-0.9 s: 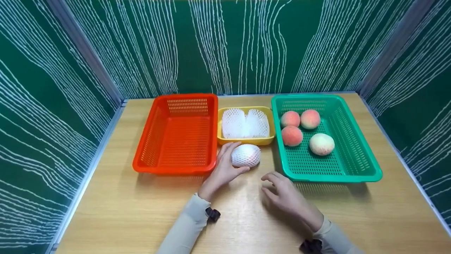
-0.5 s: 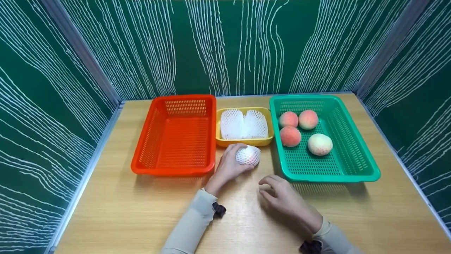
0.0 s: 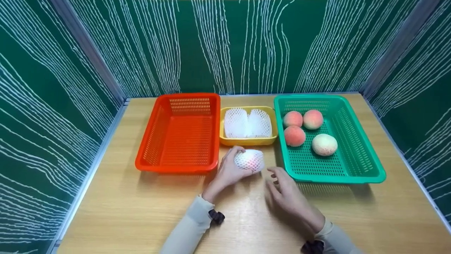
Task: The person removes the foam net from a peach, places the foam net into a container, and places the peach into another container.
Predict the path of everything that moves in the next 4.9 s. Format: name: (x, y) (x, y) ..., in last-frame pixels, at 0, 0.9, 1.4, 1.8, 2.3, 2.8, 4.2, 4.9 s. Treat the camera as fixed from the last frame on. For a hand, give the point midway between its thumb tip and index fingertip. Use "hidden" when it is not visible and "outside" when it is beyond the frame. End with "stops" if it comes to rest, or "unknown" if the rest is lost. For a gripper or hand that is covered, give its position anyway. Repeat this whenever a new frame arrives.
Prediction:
white foam net: (249, 160) (249, 182) (249, 184) (250, 183) (250, 182) (250, 182) (253, 164) (251, 128)
pink and cream peach: (247, 160) (246, 182) (249, 184) (257, 184) (263, 184) (272, 185) (300, 171) (302, 165)
left hand: (259, 160) (258, 177) (258, 179) (254, 177) (250, 176) (250, 175) (250, 166) (254, 134)
right hand: (275, 175) (263, 186) (263, 189) (266, 186) (272, 185) (278, 185) (307, 168) (308, 162)

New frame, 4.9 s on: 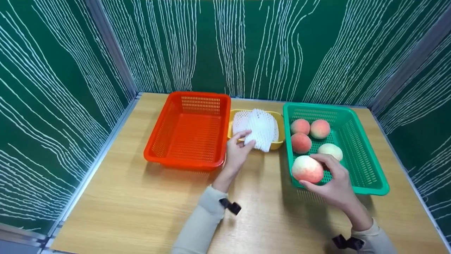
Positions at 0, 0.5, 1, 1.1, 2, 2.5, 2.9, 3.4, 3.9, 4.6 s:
white foam net: (260, 130) (265, 120) (261, 123) (262, 123) (257, 127) (258, 125) (259, 122) (258, 125) stops
pink and cream peach: (307, 170) (308, 168) (311, 166) (312, 166) (315, 166) (316, 163) (327, 155) (335, 130) (327, 124) (322, 129)
left hand: (263, 136) (269, 124) (270, 128) (271, 129) (279, 132) (276, 131) (277, 136) (298, 163) (311, 182) (311, 182)
right hand: (314, 168) (315, 167) (317, 164) (318, 164) (323, 164) (324, 162) (334, 151) (341, 126) (332, 120) (328, 125)

